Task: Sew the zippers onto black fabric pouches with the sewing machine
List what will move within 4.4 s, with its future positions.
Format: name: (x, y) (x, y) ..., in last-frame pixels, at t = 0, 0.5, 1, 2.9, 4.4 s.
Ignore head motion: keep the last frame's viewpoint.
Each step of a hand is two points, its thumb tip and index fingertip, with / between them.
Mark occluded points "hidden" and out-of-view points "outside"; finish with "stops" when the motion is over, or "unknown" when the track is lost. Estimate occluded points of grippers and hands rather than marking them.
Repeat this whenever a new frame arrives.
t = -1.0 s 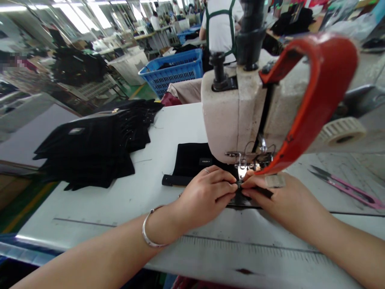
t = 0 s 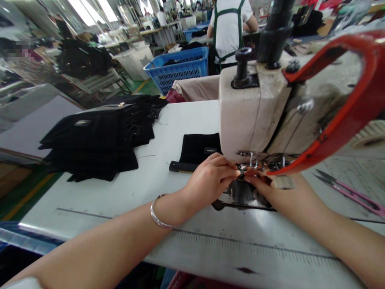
black fabric zipper pouch: (203, 153) (204, 152) (206, 151) (69, 104) (85, 127)
left hand: (239, 175)/(241, 178) (239, 174)/(241, 176) (239, 175)/(242, 178) (46, 141)/(60, 123) outside/(203, 288)

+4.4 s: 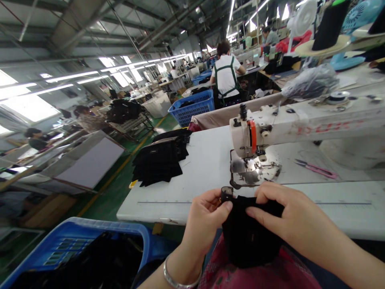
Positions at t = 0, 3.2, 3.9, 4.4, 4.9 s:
black fabric zipper pouch: (251, 229) (228, 177) stops
right hand: (250, 209)/(263, 213) (251, 183)/(242, 175) (261, 181)/(253, 183) (259, 176)/(254, 178) (256, 167)/(252, 165)

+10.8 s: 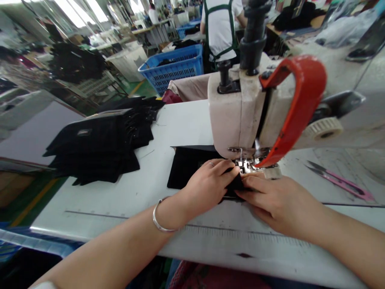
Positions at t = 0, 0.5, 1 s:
left hand: (229, 181)/(242, 174) (239, 191)/(243, 191) (238, 194)/(247, 193)
right hand: (252, 199)/(237, 195) (252, 203)/(243, 201) (259, 202)/(249, 203)

